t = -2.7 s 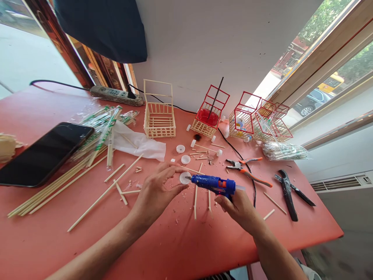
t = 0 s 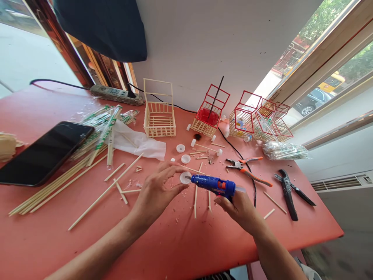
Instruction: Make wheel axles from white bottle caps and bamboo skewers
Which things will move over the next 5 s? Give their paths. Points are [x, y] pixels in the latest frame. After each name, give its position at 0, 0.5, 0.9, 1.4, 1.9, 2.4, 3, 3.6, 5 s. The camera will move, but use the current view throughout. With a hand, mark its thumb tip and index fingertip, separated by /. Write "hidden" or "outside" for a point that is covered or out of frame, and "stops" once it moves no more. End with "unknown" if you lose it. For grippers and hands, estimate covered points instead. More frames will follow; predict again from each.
right hand: [211, 194]/[220, 203] [209, 198]/[213, 200] [210, 198]/[214, 199] [211, 194]/[219, 200] [210, 197]/[216, 200] [212, 196]/[220, 202] [214, 197]/[220, 202] [214, 201]/[220, 202] [213, 199]/[217, 199]

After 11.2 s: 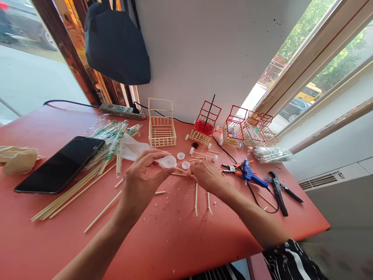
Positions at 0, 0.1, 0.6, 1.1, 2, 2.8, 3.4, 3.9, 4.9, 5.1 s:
white bottle cap: hidden [172, 164] [192, 186] [193, 188] stops
bamboo skewer with a white cap wheel: hidden hidden [220, 170] [209, 177] [207, 179] [206, 179] stops
right hand: [191, 174]/[193, 175] [193, 170]/[195, 172] [213, 173]/[211, 176] [201, 180]/[199, 184] [200, 181]/[198, 185] [199, 182]/[198, 185] stops

